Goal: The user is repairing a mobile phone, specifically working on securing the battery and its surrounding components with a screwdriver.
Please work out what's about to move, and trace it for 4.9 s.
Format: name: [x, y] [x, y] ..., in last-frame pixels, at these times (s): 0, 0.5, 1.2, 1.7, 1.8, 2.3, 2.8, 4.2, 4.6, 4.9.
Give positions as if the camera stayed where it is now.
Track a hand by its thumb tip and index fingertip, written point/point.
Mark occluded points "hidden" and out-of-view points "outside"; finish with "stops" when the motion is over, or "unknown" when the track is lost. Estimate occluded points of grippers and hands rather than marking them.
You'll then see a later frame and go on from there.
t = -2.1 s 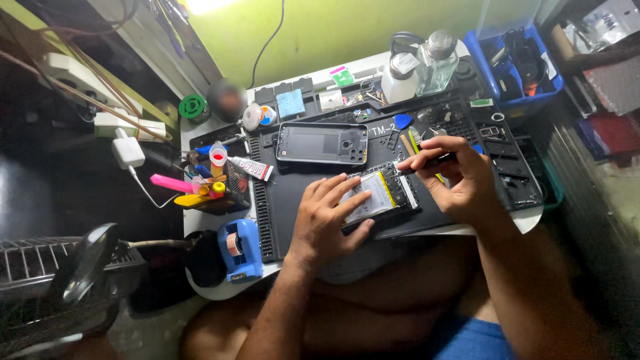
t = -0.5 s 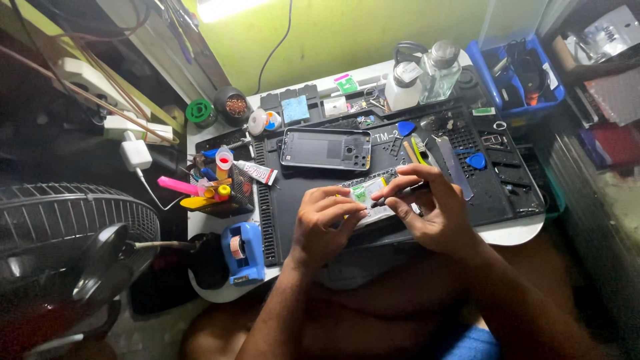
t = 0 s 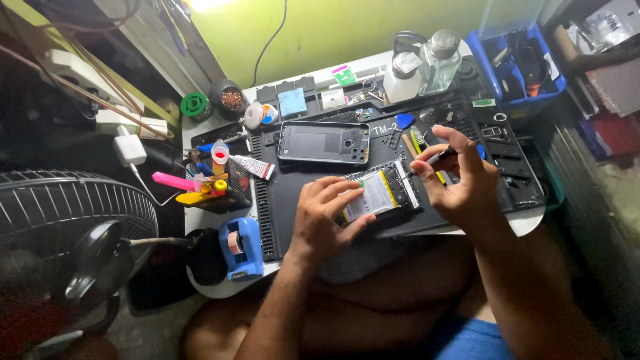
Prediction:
black precision screwdriver: [432, 161] [428, 159] [425, 165] [424, 165] [425, 165] [423, 169] [421, 169] [411, 163] [406, 160] [410, 156]
right hand: [410, 158]/[432, 124] [403, 163]/[424, 126] [399, 171]/[414, 135] [401, 171]/[413, 137] [402, 172]/[413, 139] [398, 170]/[406, 141] [405, 173]/[405, 149] [404, 160]/[401, 153] [398, 167]/[390, 145] [398, 163]/[393, 145]

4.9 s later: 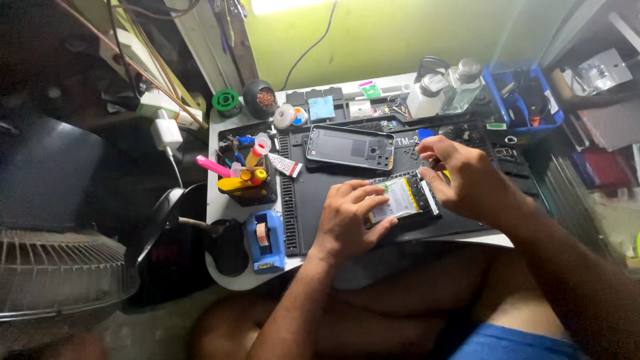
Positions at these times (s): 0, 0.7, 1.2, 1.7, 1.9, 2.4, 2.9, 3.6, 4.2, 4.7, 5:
black precision screwdriver: [436, 165] [435, 164] [434, 163] [433, 164] [434, 164] [434, 165] [435, 165] [424, 175] [421, 181] [452, 164] [453, 165]
left hand: [392, 221]/[388, 204] [391, 223]/[387, 204] [392, 223]/[387, 204] [392, 224]/[388, 205] [391, 225]/[387, 208] [392, 223]/[388, 205] [393, 223]/[388, 205] [389, 206]/[386, 199] [390, 202]/[386, 201] [395, 219]/[389, 194] [396, 218]/[389, 196]
right hand: [424, 171]/[421, 153] [428, 164]/[433, 164] [425, 166]/[432, 161] [425, 169]/[430, 159] [429, 172]/[427, 157] [428, 171]/[424, 155] [429, 172]/[428, 161] [410, 173]/[418, 162] [407, 184]/[412, 171] [435, 164]/[441, 152] [438, 168]/[444, 156]

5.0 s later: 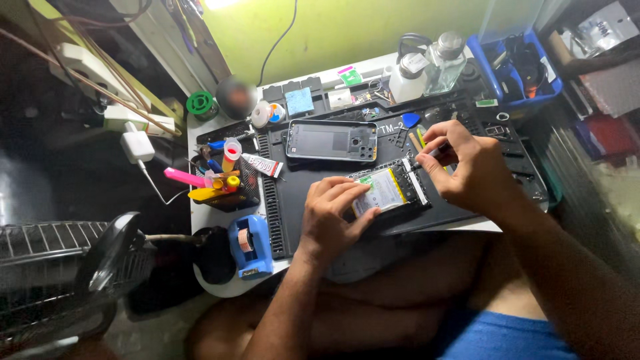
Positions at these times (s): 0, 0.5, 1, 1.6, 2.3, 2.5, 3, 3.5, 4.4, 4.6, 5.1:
black precision screwdriver: [436, 153] [436, 152] [421, 159] [417, 155] [418, 156] [420, 159] hidden hidden [448, 194] [442, 181] hidden
left hand: [381, 213]/[372, 190] [378, 216]/[372, 194] [378, 215]/[372, 198] [376, 211]/[372, 197] [374, 212]/[369, 202] [374, 212]/[370, 201] [373, 210]/[369, 200] [372, 208]/[369, 197] [383, 229]/[368, 183] stops
right hand: [421, 157]/[426, 143] [422, 157]/[426, 144] [411, 165]/[401, 141] [411, 160]/[416, 152] [412, 159]/[415, 154] [409, 163]/[409, 154] [405, 158]/[409, 148] [409, 158]/[413, 149] [427, 187]/[438, 193] [428, 181]/[439, 186] [407, 196]/[408, 179]

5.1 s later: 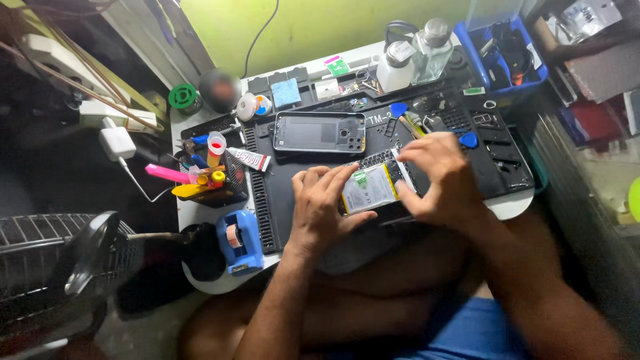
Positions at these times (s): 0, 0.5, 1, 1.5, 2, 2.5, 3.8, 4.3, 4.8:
opened phone with exposed battery: [366, 189] [357, 183] [331, 169] [345, 194] [341, 194] [334, 171] [337, 194] stops
left hand: [372, 221]/[360, 169] [382, 213]/[334, 150] [315, 170]/[317, 151] [327, 181]/[305, 140] [322, 173]/[326, 156] [320, 174]/[307, 145] [330, 186]/[304, 174] stops
right hand: [396, 185]/[398, 168] [372, 223]/[355, 160] [350, 165]/[343, 154] [352, 163]/[346, 163] [352, 165]/[349, 166] [330, 221]/[333, 150] [345, 187]/[342, 185] [345, 187]/[345, 188] [344, 187]/[345, 189]

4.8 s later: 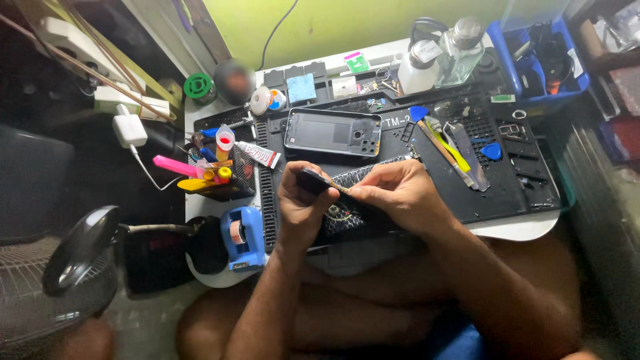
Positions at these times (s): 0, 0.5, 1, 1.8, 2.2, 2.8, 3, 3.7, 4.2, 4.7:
right hand: [355, 191]/[356, 193] [355, 191]/[356, 193] [356, 190]/[357, 194] [358, 178]/[353, 187] [357, 182]/[352, 186] [359, 182]/[353, 186] [358, 183]/[353, 187] [358, 182]/[353, 187] [359, 182]/[354, 186] [361, 215]/[337, 186]

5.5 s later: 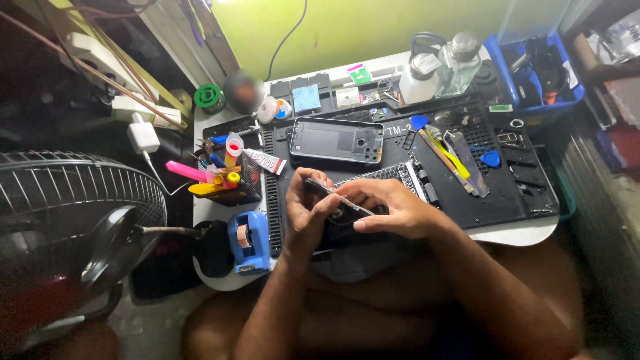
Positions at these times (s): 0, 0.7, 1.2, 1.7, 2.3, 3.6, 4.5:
left hand: [338, 196]/[321, 186] [335, 194]/[321, 186] [335, 194]/[321, 186] [329, 189]/[321, 187] [324, 191]/[320, 188] stops

